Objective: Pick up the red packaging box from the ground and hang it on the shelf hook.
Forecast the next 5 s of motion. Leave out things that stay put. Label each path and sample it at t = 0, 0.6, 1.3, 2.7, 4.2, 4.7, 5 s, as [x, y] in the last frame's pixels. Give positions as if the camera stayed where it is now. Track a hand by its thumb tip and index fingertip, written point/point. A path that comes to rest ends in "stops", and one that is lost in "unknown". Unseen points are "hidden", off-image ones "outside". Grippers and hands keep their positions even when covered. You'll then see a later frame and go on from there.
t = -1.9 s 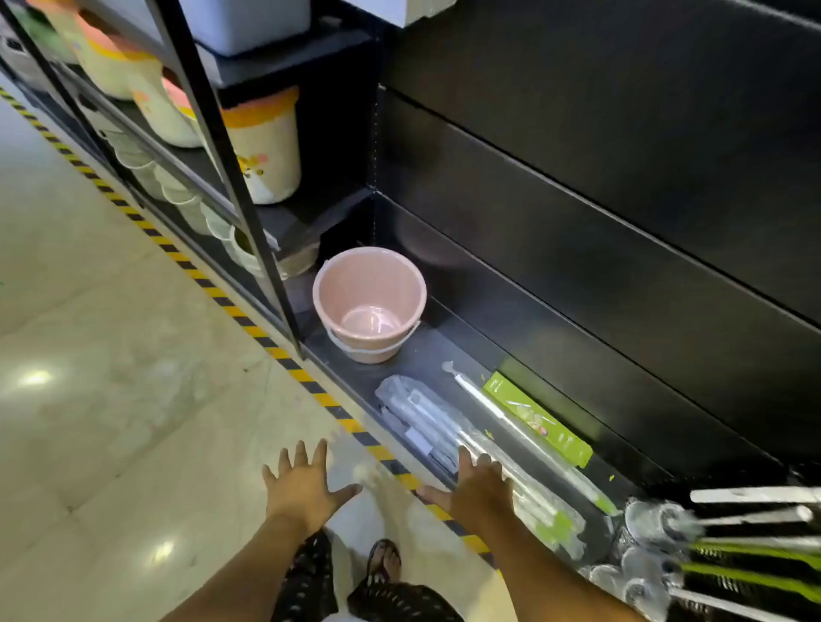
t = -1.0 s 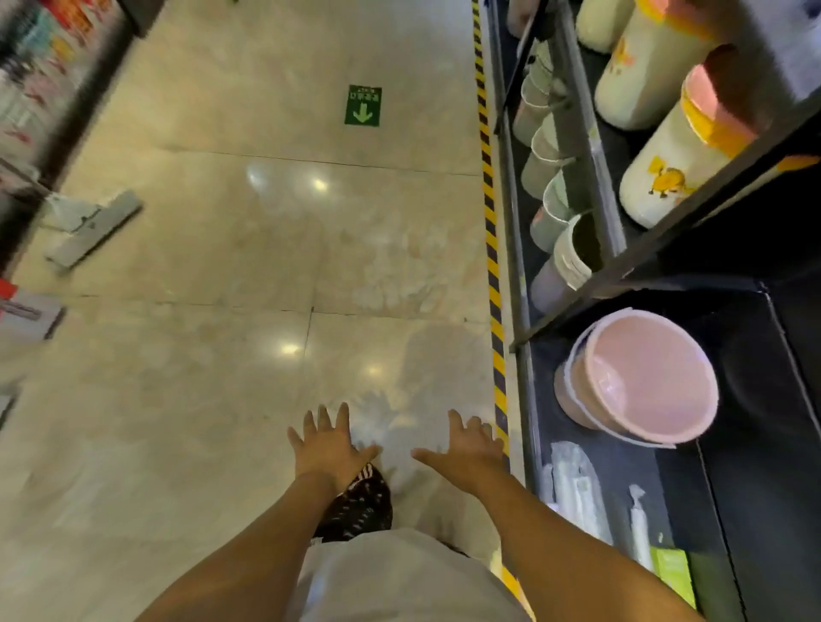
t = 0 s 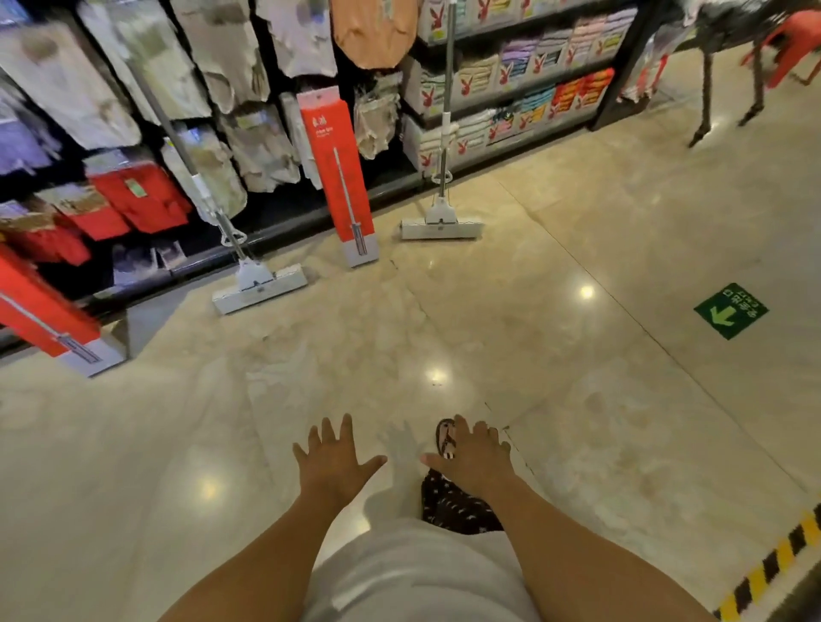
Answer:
tall red mop box: [340, 177] [340, 177] [340, 177] [334, 171] [291, 173] [252, 245] [259, 295]
left hand: [387, 444]/[345, 404] [423, 282]/[379, 266] [367, 149]/[333, 141] [327, 98]/[292, 108] [270, 91]/[209, 99] [215, 117]/[125, 165] [224, 134]/[137, 208]
right hand: [421, 445]/[459, 407] [446, 271]/[467, 255] [400, 146]/[420, 140] [337, 104]/[343, 94] [269, 78]/[237, 64] [206, 109]/[131, 104] [208, 144]/[108, 164]

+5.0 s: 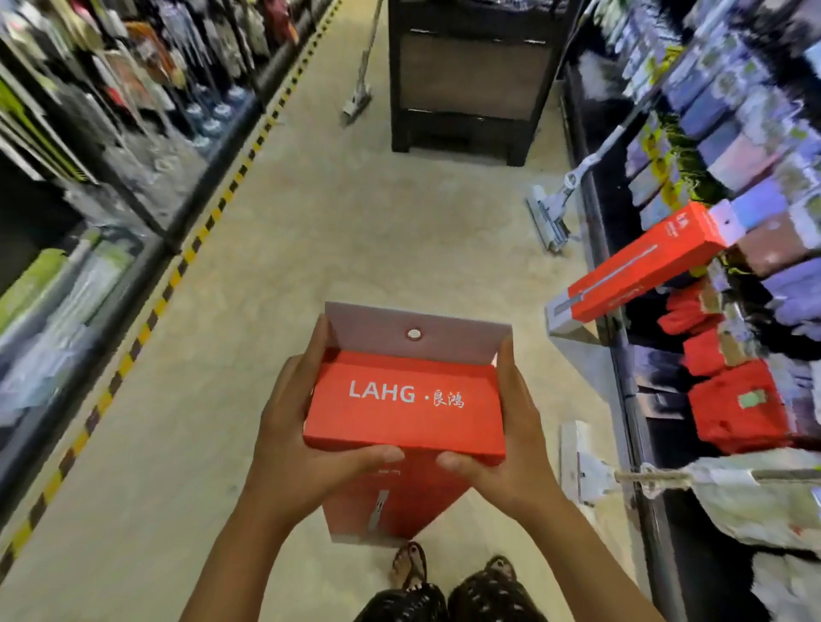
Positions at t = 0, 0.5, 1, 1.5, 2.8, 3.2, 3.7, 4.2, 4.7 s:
tall red mop box: [400, 436] [250, 353] [165, 187] outside outside hidden hidden hidden hidden
left hand: [393, 465]/[313, 316] [238, 355]/[101, 265] [130, 151]/outside outside unknown
right hand: [434, 443]/[490, 327] [271, 322]/[304, 213] [163, 136]/[147, 63] outside unknown

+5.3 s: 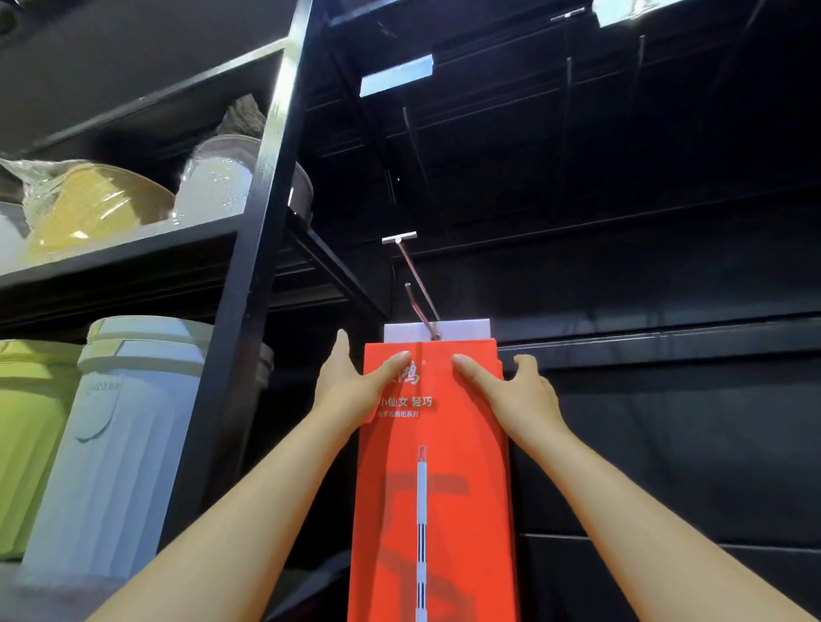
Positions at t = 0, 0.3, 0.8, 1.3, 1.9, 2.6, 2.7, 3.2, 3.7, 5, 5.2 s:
tall red mop box: [432, 485] [431, 513] outside outside outside outside outside outside hidden hidden hidden
left hand: [409, 351]/[338, 326] [398, 387]/[317, 359] [391, 524]/[306, 462] outside/[341, 562] unknown
right hand: [457, 355]/[508, 360] [460, 373]/[526, 380] [522, 527]/[602, 460] outside unknown

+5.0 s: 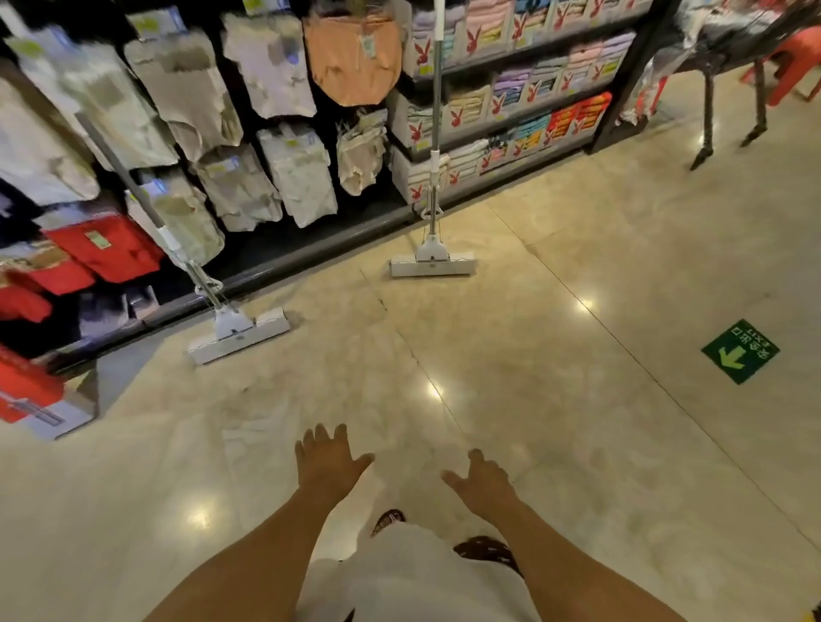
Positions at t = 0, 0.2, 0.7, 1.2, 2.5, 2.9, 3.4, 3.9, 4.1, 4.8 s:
tall red mop box: [32, 395] [32, 395] [32, 395] [32, 395] [32, 395] [32, 395] [32, 395] outside outside outside
left hand: [372, 447]/[339, 418] [363, 434]/[324, 413] [362, 381]/[313, 383] [255, 381]/[210, 394] outside outside outside outside outside outside
right hand: [442, 468]/[473, 452] [426, 434]/[452, 414] [428, 357]/[444, 339] [320, 343]/[336, 321] outside outside outside outside outside outside

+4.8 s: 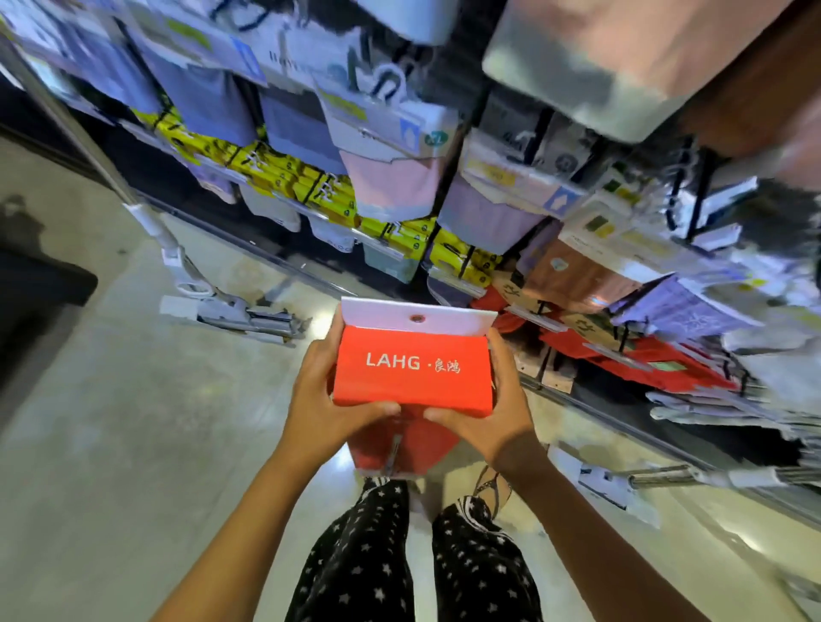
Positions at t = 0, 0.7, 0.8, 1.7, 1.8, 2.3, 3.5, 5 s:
tall red mop box: [410, 391] [383, 418] [397, 452] outside outside outside hidden hidden
left hand: [397, 406]/[346, 312] outside/[193, 486] outside unknown
right hand: [423, 416]/[474, 329] outside/[523, 330] outside/[555, 381] unknown

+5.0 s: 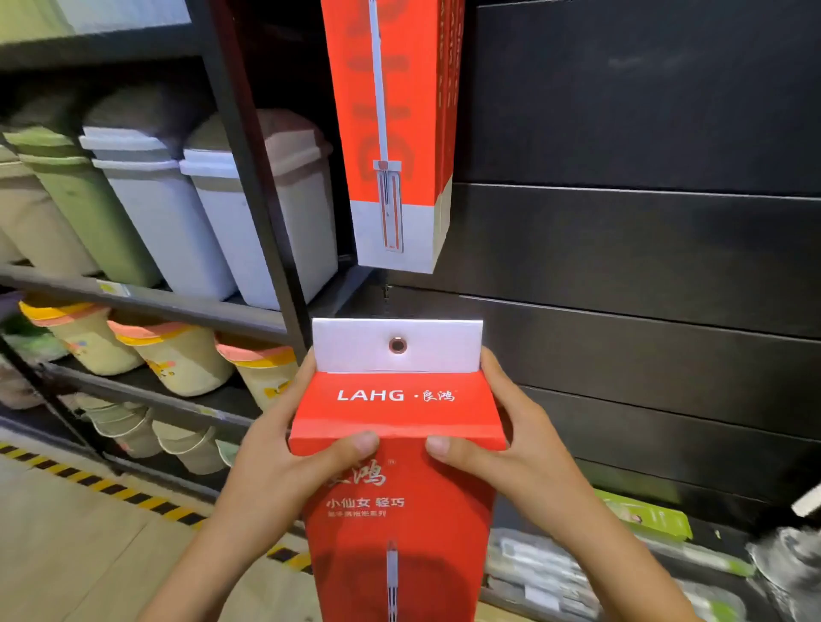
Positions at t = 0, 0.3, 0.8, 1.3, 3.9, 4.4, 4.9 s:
tall red mop box: [399, 481] [451, 304] [418, 181] [359, 111] hidden outside outside
left hand: [376, 453]/[348, 347] [438, 273]/[393, 201] [400, 134]/[365, 64] [292, 1]/outside unknown
right hand: [425, 446]/[443, 352] [478, 276]/[495, 200] [475, 84]/[460, 89] outside unknown

